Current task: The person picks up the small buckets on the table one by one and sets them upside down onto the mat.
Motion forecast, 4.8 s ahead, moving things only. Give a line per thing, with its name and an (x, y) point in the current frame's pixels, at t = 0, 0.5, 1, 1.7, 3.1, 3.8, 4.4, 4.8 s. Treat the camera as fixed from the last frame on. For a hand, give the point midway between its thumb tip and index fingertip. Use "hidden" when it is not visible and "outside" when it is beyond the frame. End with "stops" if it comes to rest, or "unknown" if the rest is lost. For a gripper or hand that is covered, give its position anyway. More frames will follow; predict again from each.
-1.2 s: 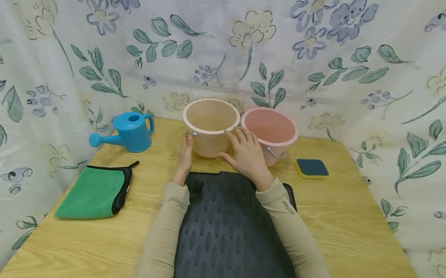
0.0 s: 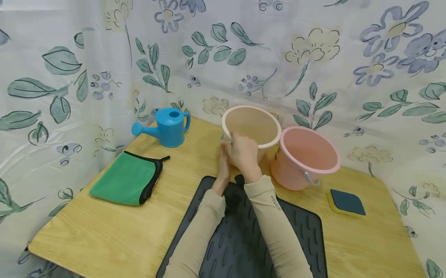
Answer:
beige plastic bucket: (251, 133) (254, 139) (241, 126) (261, 138) (253, 147) (255, 156) (255, 160) (246, 169)
left hand: (222, 140) (213, 143) (211, 129) (233, 161) (215, 131) (222, 150) (220, 155) (211, 160)
right hand: (224, 139) (229, 136) (255, 127) (303, 132) (295, 153) (295, 160) (289, 165) (286, 177)

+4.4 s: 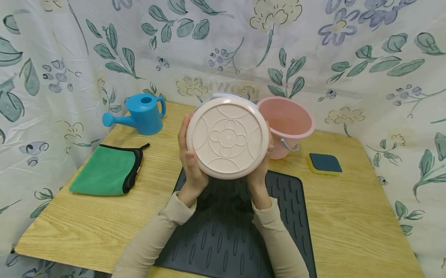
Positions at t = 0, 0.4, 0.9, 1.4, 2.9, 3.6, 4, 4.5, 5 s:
beige plastic bucket: (228, 137) (220, 146) (212, 161) (204, 178) (200, 176) stops
pink plastic bucket: (286, 126) (286, 126) (286, 126) (286, 126) (288, 131) (287, 130) (293, 125) (300, 127) (301, 127)
left hand: (185, 133) (176, 140) (173, 146) (169, 159) (262, 155) (254, 140) (253, 135) (253, 132) (255, 130)
right hand: (257, 135) (255, 147) (245, 163) (230, 178) (276, 139) (275, 137) (281, 134) (290, 134) (295, 133)

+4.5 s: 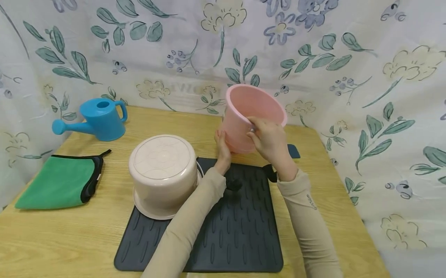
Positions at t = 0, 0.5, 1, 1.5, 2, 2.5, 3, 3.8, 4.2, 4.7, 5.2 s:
pink plastic bucket: (252, 119) (253, 119) (248, 120) (245, 123) (248, 124) (253, 124) (254, 127) (252, 129) (259, 133) (269, 134) (268, 133)
left hand: (215, 128) (216, 126) (213, 123) (215, 121) (220, 120) (223, 121) (220, 123) (214, 123) (216, 126) (226, 125) (229, 128)
right hand: (243, 126) (248, 124) (255, 124) (258, 126) (266, 127) (271, 126) (273, 127) (274, 129) (281, 133) (294, 134) (297, 135)

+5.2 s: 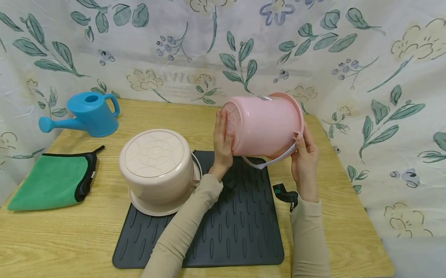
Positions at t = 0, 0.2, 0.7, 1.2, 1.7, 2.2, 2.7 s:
pink plastic bucket: (265, 125) (267, 125) (269, 125) (268, 128) (279, 135) (278, 142) (255, 157)
left hand: (223, 121) (227, 120) (240, 120) (255, 126) (278, 147) (281, 154) (264, 155)
right hand: (296, 126) (300, 129) (304, 132) (300, 133) (304, 133) (313, 140) (286, 152)

